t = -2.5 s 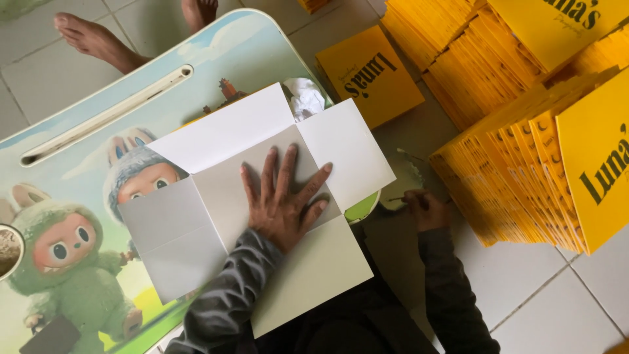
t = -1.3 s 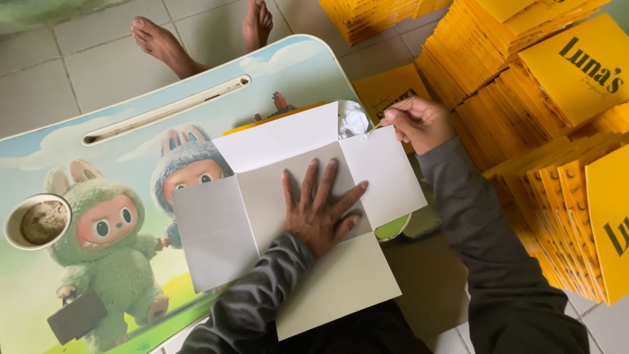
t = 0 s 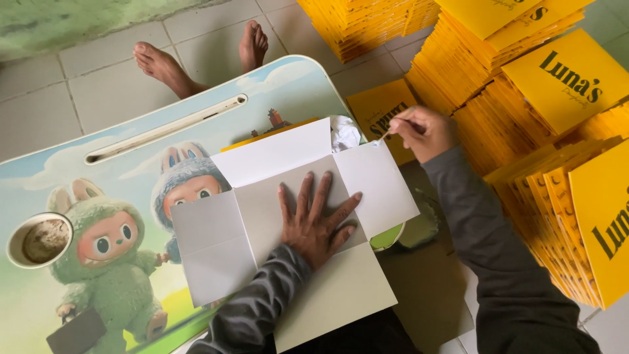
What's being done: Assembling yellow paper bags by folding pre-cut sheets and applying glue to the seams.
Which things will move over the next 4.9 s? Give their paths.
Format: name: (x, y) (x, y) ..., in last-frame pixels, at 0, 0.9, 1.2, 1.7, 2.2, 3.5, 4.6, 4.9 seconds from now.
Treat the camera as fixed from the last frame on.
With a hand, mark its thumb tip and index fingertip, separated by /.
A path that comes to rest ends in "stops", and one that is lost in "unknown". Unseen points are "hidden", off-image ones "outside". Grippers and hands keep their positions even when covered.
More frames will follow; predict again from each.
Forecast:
pre-cut yellow and white paper bag sheet: (299, 213) (300, 213) (300, 213) (303, 216) (296, 223) (297, 220) (297, 223) (291, 225)
thin glue applicator stick: (389, 133) (388, 132) (386, 134) (434, 170) (336, 158) (205, 208) (193, 214) (205, 211)
left hand: (353, 225)/(360, 194) (353, 226)/(361, 195) (354, 226)/(361, 195) (354, 230)/(341, 183) (321, 216)/(289, 177) (323, 235)/(314, 208) (325, 232)/(309, 221) (324, 235)/(310, 227)
right hand: (395, 124)/(393, 120) (391, 126)/(389, 122) (388, 129)/(386, 128) (451, 155)/(439, 155) (347, 135)/(343, 143) (219, 201)/(211, 198) (195, 213)/(188, 214) (215, 205)/(205, 210)

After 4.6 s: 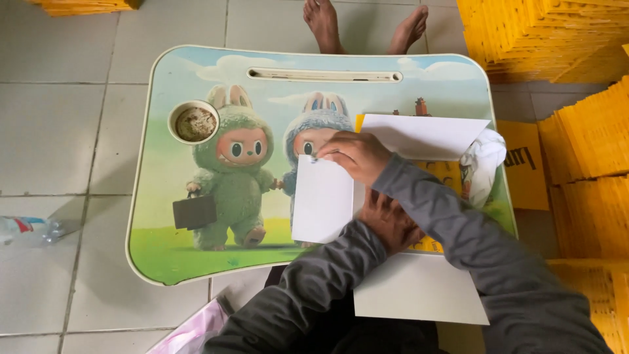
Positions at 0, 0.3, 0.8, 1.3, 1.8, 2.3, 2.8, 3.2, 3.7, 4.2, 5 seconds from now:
pre-cut yellow and white paper bag sheet: (410, 205) (407, 204) (409, 204) (408, 203) (410, 200) (411, 202) (410, 205) (410, 201) (398, 202) (412, 199) (406, 200)
thin glue applicator stick: (324, 155) (332, 157) (323, 155) (316, 195) (309, 204) (312, 210) (312, 196) (311, 195) (559, 234) (496, 249) (493, 271)
left hand: (438, 224)/(421, 208) (440, 226)/(425, 213) (435, 228)/(410, 223) (434, 221)/(417, 203) (435, 208)/(419, 170) (432, 205)/(420, 171) (433, 201)/(421, 172) (433, 205)/(420, 171) (421, 225)/(426, 193) (432, 228)/(437, 199) (429, 230)/(436, 201)
right hand: (327, 156)/(320, 153) (343, 156)/(333, 157) (331, 156)/(321, 157) (324, 194)/(316, 194) (313, 208)/(309, 212) (315, 204)/(309, 203) (316, 193)/(312, 196) (316, 193)/(309, 194) (593, 246)/(593, 243) (500, 250)/(500, 246) (505, 271)/(506, 273)

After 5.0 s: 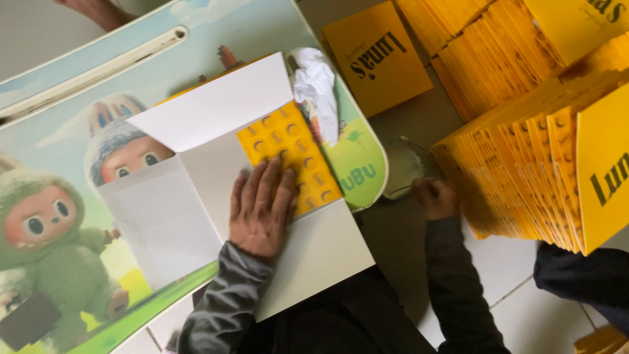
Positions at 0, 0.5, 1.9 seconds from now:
pre-cut yellow and white paper bag sheet: (258, 179) (265, 177) (283, 167)
thin glue applicator stick: (408, 186) (247, 212) (158, 263)
left hand: (297, 198)/(291, 165) (305, 208)/(300, 191) (319, 182)/(308, 164)
right hand: (417, 181)/(419, 183) (268, 189)/(264, 183) (161, 258)/(153, 258)

